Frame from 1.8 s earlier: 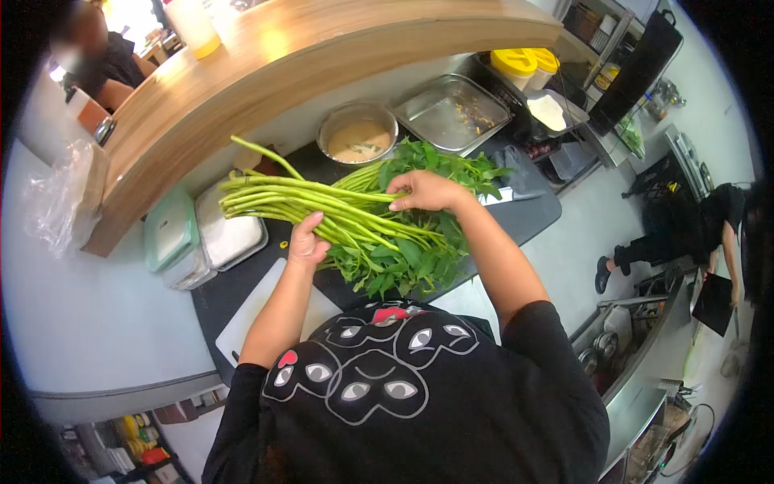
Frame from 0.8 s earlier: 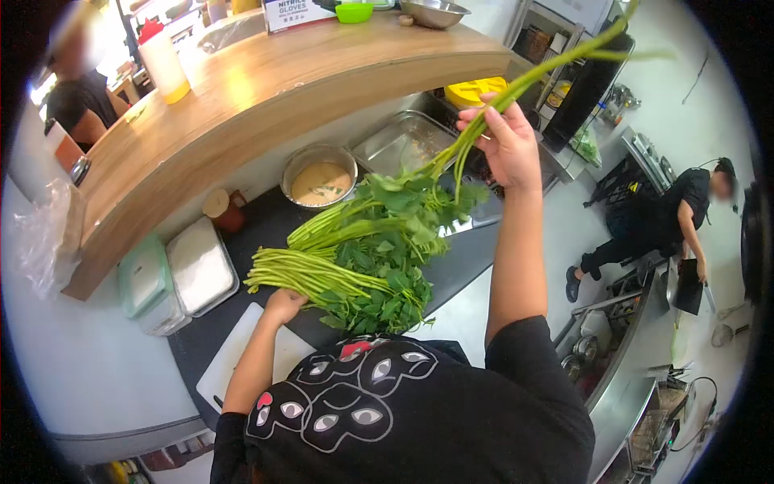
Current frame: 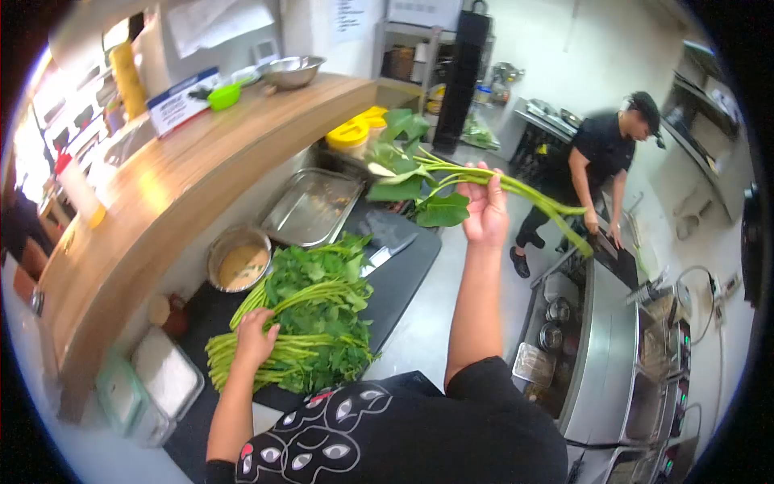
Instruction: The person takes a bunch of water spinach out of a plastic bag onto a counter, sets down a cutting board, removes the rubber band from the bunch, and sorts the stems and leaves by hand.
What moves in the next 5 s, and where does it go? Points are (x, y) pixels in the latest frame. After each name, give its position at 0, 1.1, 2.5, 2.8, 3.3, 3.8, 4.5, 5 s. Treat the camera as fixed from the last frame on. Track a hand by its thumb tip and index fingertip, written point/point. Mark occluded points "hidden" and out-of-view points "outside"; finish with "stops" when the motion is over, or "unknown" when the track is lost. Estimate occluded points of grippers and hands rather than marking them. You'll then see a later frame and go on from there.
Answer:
handful of water spinach stems: (478, 178) (628, 249) (382, 252) (326, 283) (291, 296) (224, 332) (227, 357) (245, 374)
left hand: (276, 330)/(271, 316) (224, 367)/(221, 360) (326, 343)/(332, 327) (295, 314)/(288, 282) (280, 328)/(289, 331) (231, 343)/(237, 345) (241, 371)/(247, 375) (255, 376)/(262, 378)
right hand: (497, 179)/(495, 172) (640, 254)/(634, 254) (371, 249)/(376, 247) (297, 305)/(303, 300) (280, 301)/(281, 298) (272, 326)/(266, 317) (312, 293)/(314, 291) (290, 351)/(289, 352)

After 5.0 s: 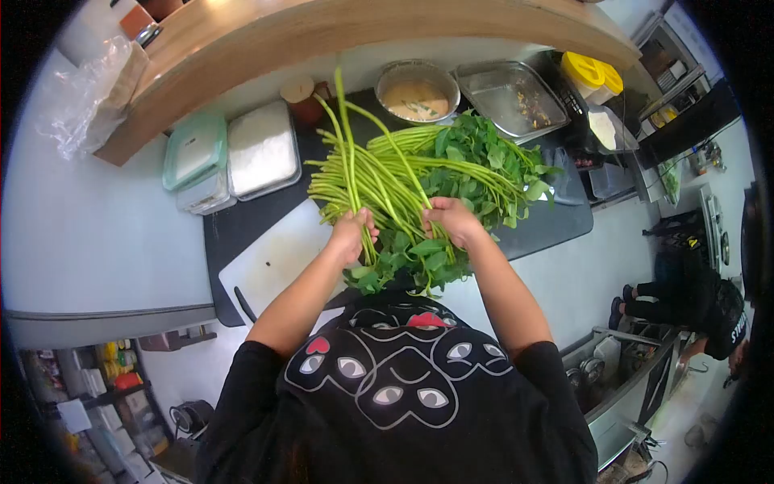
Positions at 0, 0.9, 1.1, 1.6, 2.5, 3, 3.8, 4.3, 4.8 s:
handful of water spinach stems: (356, 200) (370, 214) (377, 214) (372, 195) (340, 187) (320, 183) (344, 181) (381, 184) (336, 189)
single long water spinach stem: hidden hidden hidden hidden hidden hidden hidden (453, 226) (653, 325)
left hand: (365, 209)/(370, 214) (390, 224)/(392, 226) (394, 225)/(397, 229) (384, 213)/(392, 216) (359, 186)/(357, 196) (337, 174)/(339, 183) (365, 187)/(370, 188) (391, 183)/(401, 195) (340, 175)/(349, 190)
right hand: (424, 211)/(422, 210) (409, 235)/(411, 229) (410, 234)/(415, 226) (414, 204)/(413, 198) (440, 200)/(445, 194) (450, 201)/(455, 175) (450, 207)/(438, 197) (438, 226)/(440, 210) (665, 332)/(656, 322)

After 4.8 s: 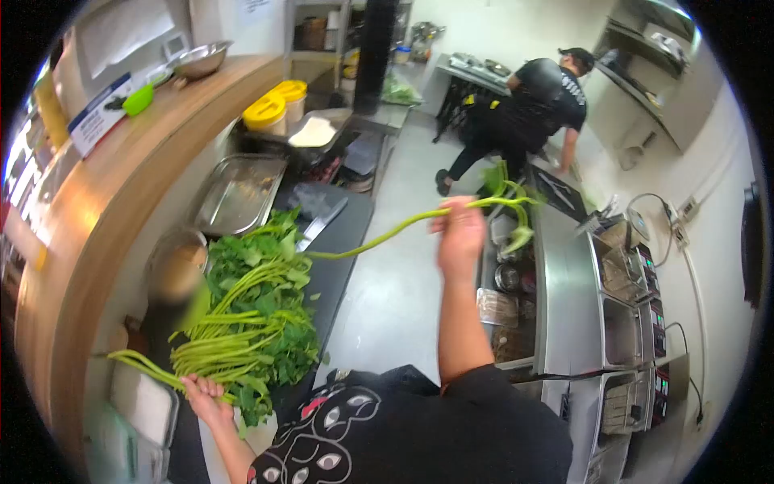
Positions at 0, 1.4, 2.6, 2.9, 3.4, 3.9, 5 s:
handful of water spinach stems: (187, 385) (189, 396) (183, 402) (182, 404) (183, 407) (186, 410) (197, 377)
single long water spinach stem: (441, 213) (355, 216) (490, 206) (491, 215) (501, 217) (501, 216) (374, 196)
left hand: (180, 374)/(194, 377) (180, 390)/(191, 389) (172, 396)/(182, 395) (173, 399)/(183, 398) (173, 400)/(182, 399) (175, 404)/(184, 402) (190, 370)/(202, 364)
right hand: (456, 202)/(442, 208) (342, 232)/(347, 227) (528, 169)/(520, 158) (525, 172)/(517, 161) (531, 175)/(523, 163) (530, 177)/(524, 164) (398, 210)/(394, 204)

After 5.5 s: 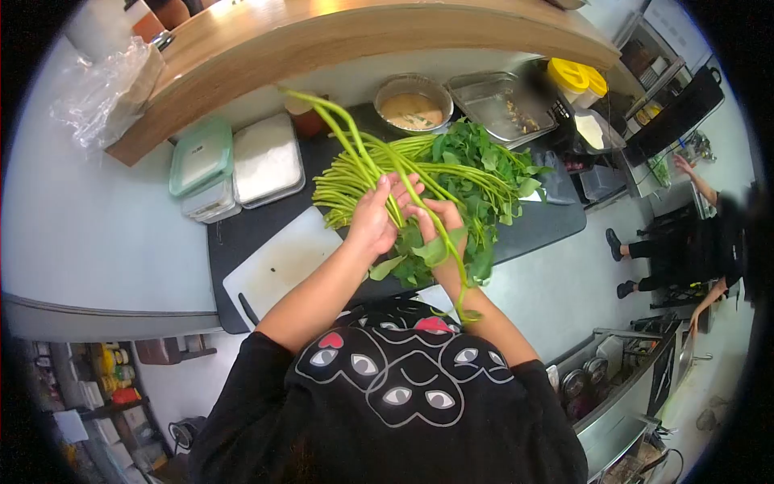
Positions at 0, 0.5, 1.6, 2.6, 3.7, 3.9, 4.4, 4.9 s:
handful of water spinach stems: (373, 181) (349, 180) (351, 182) (343, 191) (359, 185) (347, 184) stops
single long water spinach stem: (421, 203) (384, 193) hidden hidden hidden hidden hidden hidden
left hand: (383, 176)/(402, 176) (355, 168)/(365, 165) (356, 167)/(367, 159) (352, 187)/(361, 189) (373, 178)/(373, 183) (358, 176)/(361, 181) stops
right hand: (421, 213)/(425, 205) (436, 205)/(432, 194) (411, 201)/(401, 184) (437, 196)/(431, 190) (406, 260)/(410, 218) (414, 256)/(420, 224) (408, 238)/(409, 232) (396, 231)/(396, 221)

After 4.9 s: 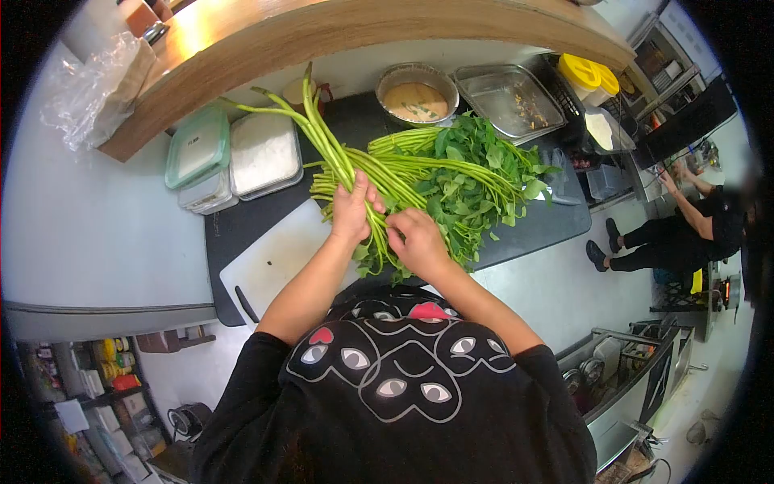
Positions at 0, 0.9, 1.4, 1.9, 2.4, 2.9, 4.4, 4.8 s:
handful of water spinach stems: (348, 179) (304, 200) (356, 192) (351, 189) (318, 195) (329, 185) (299, 208) (335, 184)
small cluster of water spinach stems: hidden hidden hidden hidden hidden hidden (407, 186) (445, 156)
left hand: (360, 171)/(363, 178) (319, 188)/(321, 194) (374, 187)/(380, 192) (364, 180)/(377, 181) (329, 185)/(338, 197) (343, 175)/(347, 191) (314, 196)/(313, 208) (358, 184)/(357, 189)
right hand: (393, 232)/(393, 222) (441, 210)/(441, 204) (413, 210)/(417, 207) (401, 236)/(398, 218) (455, 177)/(448, 167) (463, 185)/(463, 165) (413, 203)/(417, 195) (435, 170)/(434, 165)

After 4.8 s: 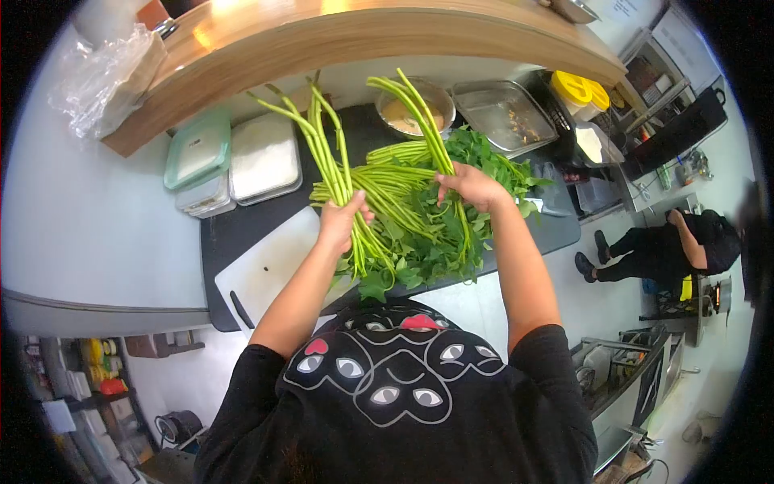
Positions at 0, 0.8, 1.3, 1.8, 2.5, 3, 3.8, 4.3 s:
handful of water spinach stems: (339, 191) (359, 192) (386, 192) (387, 193) (371, 192) (335, 187) (368, 192) (377, 194)
small cluster of water spinach stems: (445, 167) (449, 167) (422, 164) (416, 172) (446, 168) (525, 174) (427, 187) (420, 185)
left hand: (362, 192)/(359, 196) (386, 195)/(380, 197) (416, 209)/(406, 204) (415, 206)/(408, 198) (396, 200)/(392, 197) (357, 184)/(354, 185) (394, 200)/(389, 198) (400, 209)/(398, 196)
right hand: (436, 180)/(434, 176) (439, 173)/(437, 168) (415, 170)/(412, 144) (402, 160)/(408, 135) (435, 168)/(438, 146) (518, 166)/(521, 153) (413, 196)/(417, 171) (413, 198)/(412, 172)

